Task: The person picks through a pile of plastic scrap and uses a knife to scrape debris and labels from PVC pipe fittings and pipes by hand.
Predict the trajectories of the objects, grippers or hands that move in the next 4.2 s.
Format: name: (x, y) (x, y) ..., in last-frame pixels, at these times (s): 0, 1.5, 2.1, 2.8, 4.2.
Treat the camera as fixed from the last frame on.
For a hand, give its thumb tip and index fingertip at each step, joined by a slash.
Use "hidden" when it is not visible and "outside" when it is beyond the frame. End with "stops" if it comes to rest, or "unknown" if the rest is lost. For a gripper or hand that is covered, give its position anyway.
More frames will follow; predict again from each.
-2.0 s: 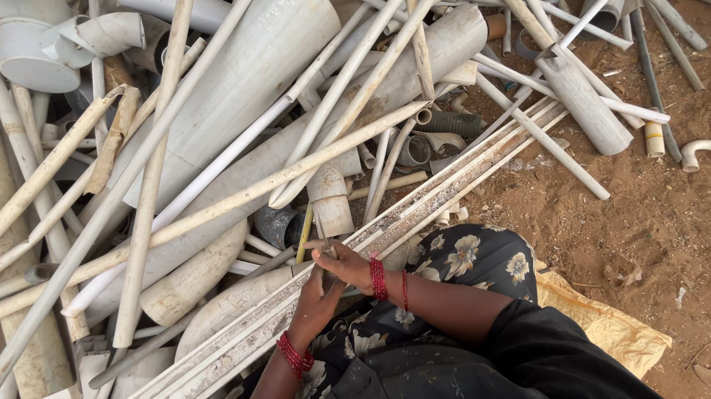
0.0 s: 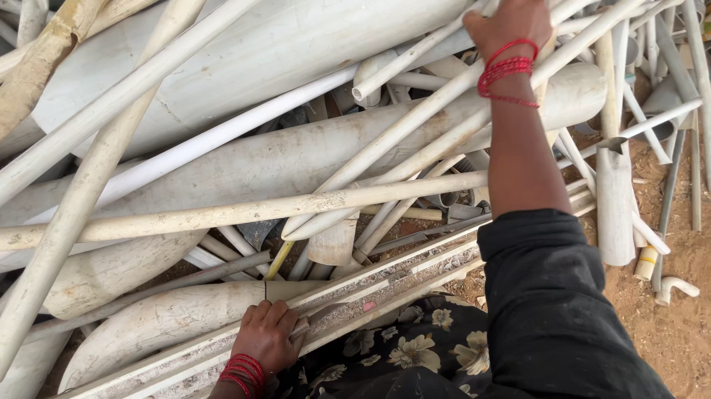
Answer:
small metal knife: (265, 295) (340, 324) (384, 303) (278, 361) (304, 320)
long grey PVC pipe: hidden (382, 226) (342, 209) outside outside
left hand: (302, 328)/(293, 319) (339, 326)/(313, 289) (301, 337)/(297, 321) outside outside

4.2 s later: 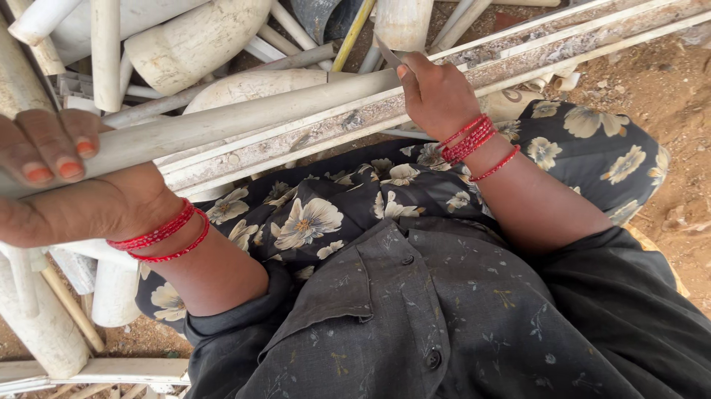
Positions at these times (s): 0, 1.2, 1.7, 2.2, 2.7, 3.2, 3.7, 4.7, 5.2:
small metal knife: (391, 58) hidden (369, 26) (376, 27) (390, 30) (392, 23) (336, 60) hidden hidden
long grey PVC pipe: (156, 139) (182, 127) (177, 113) (183, 111) (181, 100) (194, 102) (204, 129) (344, 29) (348, 31)
yellow woven sack: (655, 253) (655, 253) (655, 253) (655, 253) (655, 253) (655, 253) (655, 253) (655, 253) (586, 230)
left hand: outside/(39, 169) (114, 135)/(151, 111) (61, 137)/(137, 111) (78, 106)/(143, 113) (63, 99)/(131, 107) (113, 95)/(155, 105) (216, 81)/(231, 104) (238, 39)/(241, 54) (270, 20)/(274, 37)
right hand: (403, 71)/(407, 67) outside (382, 37)/(380, 27) (388, 47)/(384, 24) (388, 55)/(389, 28) (391, 57)/(393, 24) (347, 78)/(348, 42) outside (582, 231)/(599, 229)

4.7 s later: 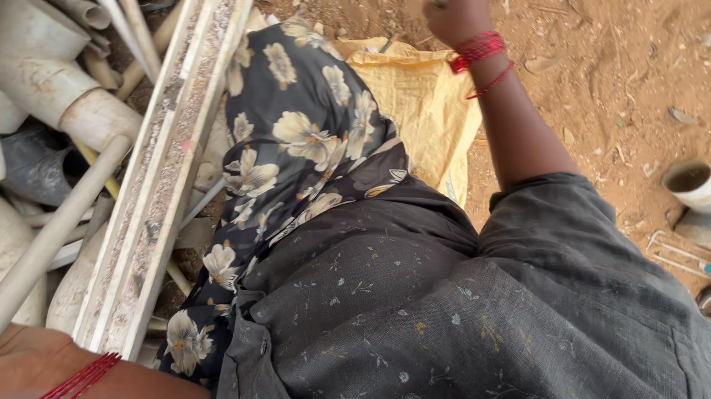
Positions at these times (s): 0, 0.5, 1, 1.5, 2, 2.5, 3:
small metal knife: hidden hidden hidden hidden (339, 65) (332, 21) outside
long grey PVC pipe: (50, 244) (52, 242) (53, 243) (44, 253) (73, 258) (49, 326) outside
yellow woven sack: (422, 111) (407, 116) (399, 114) (436, 106) stops
left hand: outside outside outside outside outside/(26, 332) outside/(26, 323) outside
right hand: (433, 0)/(442, 8) (413, 113)/(423, 96) (438, 99)/(434, 99) (358, 111)/(350, 91) (349, 75)/(350, 71) (346, 53)/(345, 49) outside

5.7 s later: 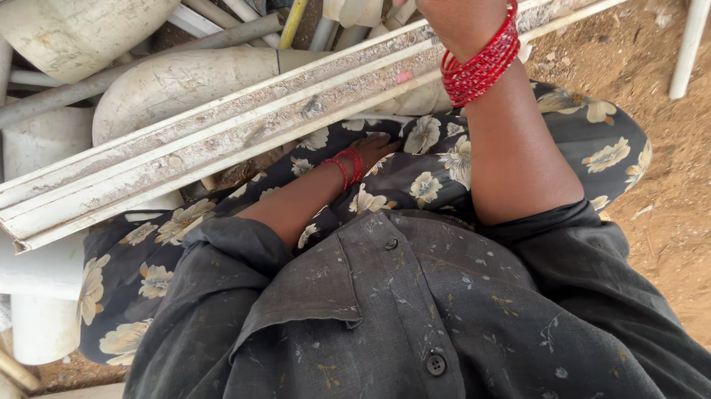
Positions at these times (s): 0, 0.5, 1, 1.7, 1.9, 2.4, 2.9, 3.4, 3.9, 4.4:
small metal knife: hidden hidden hidden (521, 17) (445, 33) (389, 51) (382, 58) (388, 47) (347, 86) (390, 66)
long grey PVC pipe: hidden hidden outside (186, 136) (206, 158) (156, 155) (191, 143) (179, 134) (196, 132) (198, 132)
left hand: (368, 170)/(399, 143) (402, 160)/(406, 143) (388, 165)/(385, 162) outside/(22, 229) (63, 193)/(152, 184) (33, 133)/(113, 153) (99, 119)/(172, 152) (50, 92)/(132, 141) (64, 139)/(147, 155) (58, 146)/(137, 161)

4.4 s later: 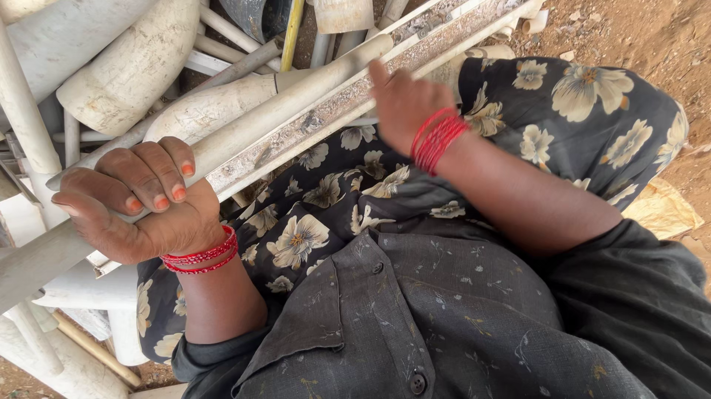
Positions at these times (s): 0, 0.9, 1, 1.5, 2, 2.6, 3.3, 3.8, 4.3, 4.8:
small metal knife: (361, 73) (352, 80) (323, 107) (372, 61) (325, 85) (367, 55) (407, 54) (394, 29) outside (369, 73)
long grey PVC pipe: (167, 177) (161, 196) (172, 188) (165, 168) (140, 168) (124, 222) (140, 151) (149, 117) (163, 109) (202, 182)
left hand: (59, 208)/(123, 208) (50, 272)/(105, 197) (55, 274)/(110, 210) (34, 245)/(85, 183) (34, 250)/(27, 181) (138, 216)/(181, 172) (210, 84)/(246, 120) (123, 88)/(148, 82) (110, 85)/(147, 81) (174, 155)/(213, 157)
right hand: (372, 93)/(385, 74) (368, 111)/(374, 88) (340, 145)/(342, 120) (389, 98)/(393, 78) (345, 124)/(348, 102) (376, 91)/(386, 63) (408, 83)/(422, 57) (401, 47)/(408, 23) outside (379, 98)/(363, 60)

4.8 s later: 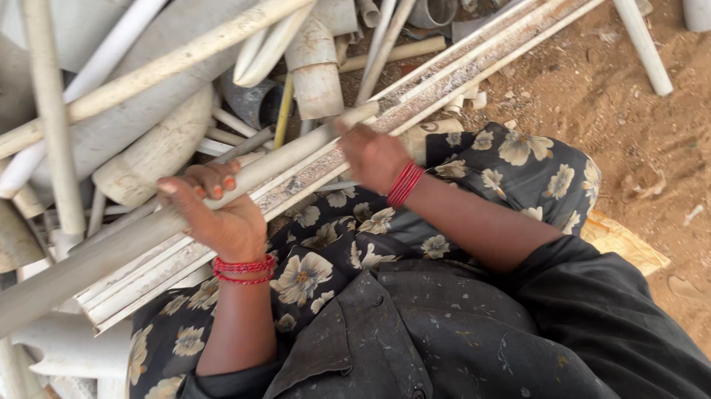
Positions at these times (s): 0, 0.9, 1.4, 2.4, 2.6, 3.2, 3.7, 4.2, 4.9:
small metal knife: (337, 126) (301, 147) (329, 106) (323, 119) (360, 95) (368, 91) (334, 98) (302, 114) (354, 100)
long grey PVC pipe: (183, 213) (204, 192) (205, 179) (189, 192) (191, 184) (180, 194) (182, 198) (171, 194) (100, 267)
left hand: (160, 190)/(195, 194) (122, 222)/(163, 194) (118, 191)/(163, 191) (114, 203)/(147, 192) (120, 199)/(149, 180) (108, 217)/(160, 183) (109, 202)/(157, 202) (90, 191)/(145, 196) (149, 183)/(190, 191)
right hand: (348, 146)/(331, 116) (328, 155)/(317, 127) (339, 128)/(334, 99) (335, 134)/(331, 105) (368, 118)/(366, 91) (376, 106)/(378, 95) (349, 122)/(335, 85) (339, 140)/(326, 108) (370, 122)/(352, 85)

